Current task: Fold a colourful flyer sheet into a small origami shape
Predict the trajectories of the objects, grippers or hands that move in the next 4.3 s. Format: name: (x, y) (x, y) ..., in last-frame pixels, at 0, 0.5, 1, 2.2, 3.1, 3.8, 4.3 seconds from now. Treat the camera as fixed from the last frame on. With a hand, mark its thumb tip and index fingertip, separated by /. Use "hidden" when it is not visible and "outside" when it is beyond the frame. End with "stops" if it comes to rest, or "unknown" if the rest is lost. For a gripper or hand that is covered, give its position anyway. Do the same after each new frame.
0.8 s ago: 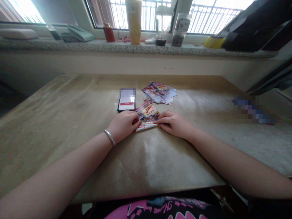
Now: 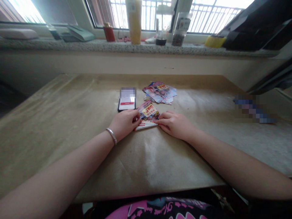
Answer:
left hand: (141, 120)/(138, 121) (139, 121)/(140, 124) (146, 127)/(148, 125) (146, 128)/(151, 124) (147, 130)/(152, 124) (147, 134)/(152, 125) (145, 134)/(153, 129)

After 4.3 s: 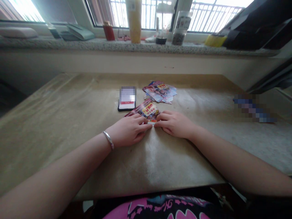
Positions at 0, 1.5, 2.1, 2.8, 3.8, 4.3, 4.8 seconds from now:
left hand: (145, 133)/(153, 127) (144, 129)/(153, 126) (145, 130)/(153, 126) (147, 130)/(154, 127) (139, 130)/(145, 132) (135, 130)/(140, 134) (132, 130)/(137, 135)
right hand: (161, 126)/(155, 127) (177, 120)/(171, 125) (171, 121)/(164, 122) (165, 125)/(155, 127) stops

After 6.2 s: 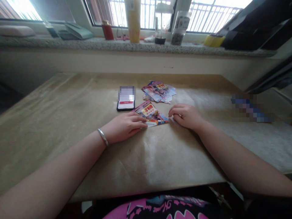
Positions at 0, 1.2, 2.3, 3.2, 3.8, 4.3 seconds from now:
colourful flyer sheet: (150, 115) (160, 119) (160, 118) (154, 120) (156, 119) (159, 117)
left hand: (142, 128)/(147, 128) (143, 127)/(149, 130) (140, 124)/(149, 118) (143, 135)/(149, 122) (143, 128)/(151, 126) (142, 131)/(147, 126)
right hand: (175, 115)/(169, 119) (173, 110)/(167, 111) (171, 114)/(165, 112) (164, 128)/(163, 131) (165, 130)/(165, 133) (163, 122)/(159, 121)

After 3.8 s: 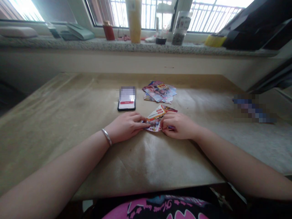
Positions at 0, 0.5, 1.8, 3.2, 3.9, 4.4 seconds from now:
colourful flyer sheet: (157, 119) (160, 117) (164, 118) (159, 118) stops
right hand: (166, 131)/(166, 133) (164, 122)/(160, 121) (168, 120)/(170, 121) (154, 122)/(159, 122) stops

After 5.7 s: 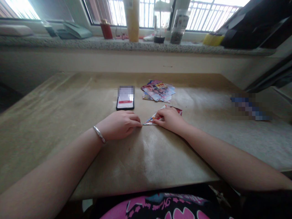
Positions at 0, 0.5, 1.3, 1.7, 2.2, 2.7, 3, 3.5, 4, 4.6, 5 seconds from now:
left hand: (134, 125)/(142, 128) (142, 127)/(149, 126) (141, 128)/(149, 127) (140, 127)/(148, 127) (140, 130)/(148, 129) (144, 133)/(151, 128) (143, 132)/(151, 129) (142, 131)/(151, 128) (141, 131)/(149, 130) (141, 131)/(148, 131) (140, 129)/(146, 132)
right hand: (152, 122)/(157, 121) (152, 121)/(156, 120) (153, 125)/(149, 126) (157, 125)/(153, 126) (159, 123)/(155, 125) (160, 122)/(156, 124) (162, 121)/(158, 123) (165, 120)/(161, 122) (169, 118)/(166, 121) (174, 117)/(169, 120) (176, 116)/(171, 120)

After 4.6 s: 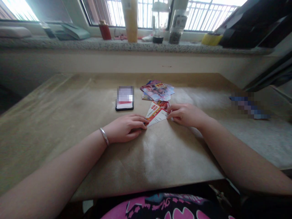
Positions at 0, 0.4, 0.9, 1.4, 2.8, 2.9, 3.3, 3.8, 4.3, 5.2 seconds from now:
colourful flyer sheet: (157, 113) (158, 113) (158, 113) (158, 113) (152, 121) (152, 121) (153, 124) (153, 125) (151, 125) (149, 124)
left hand: (140, 131)/(147, 132) (139, 129)/(146, 132) (139, 129)/(144, 133) (138, 129)/(142, 133) (142, 128)/(148, 120) (143, 129)/(149, 120) (143, 129)/(150, 118) (146, 131)/(149, 112) (139, 125)/(144, 120) (132, 127)/(136, 124)
right hand: (174, 117)/(168, 120) (176, 116)/(170, 120) (177, 115)/(172, 119) (178, 113)/(175, 116) (162, 113)/(159, 114) (165, 110)/(161, 116) (164, 126)/(160, 119) (163, 123)/(154, 118) (162, 125)/(154, 118) (166, 132)/(161, 128)

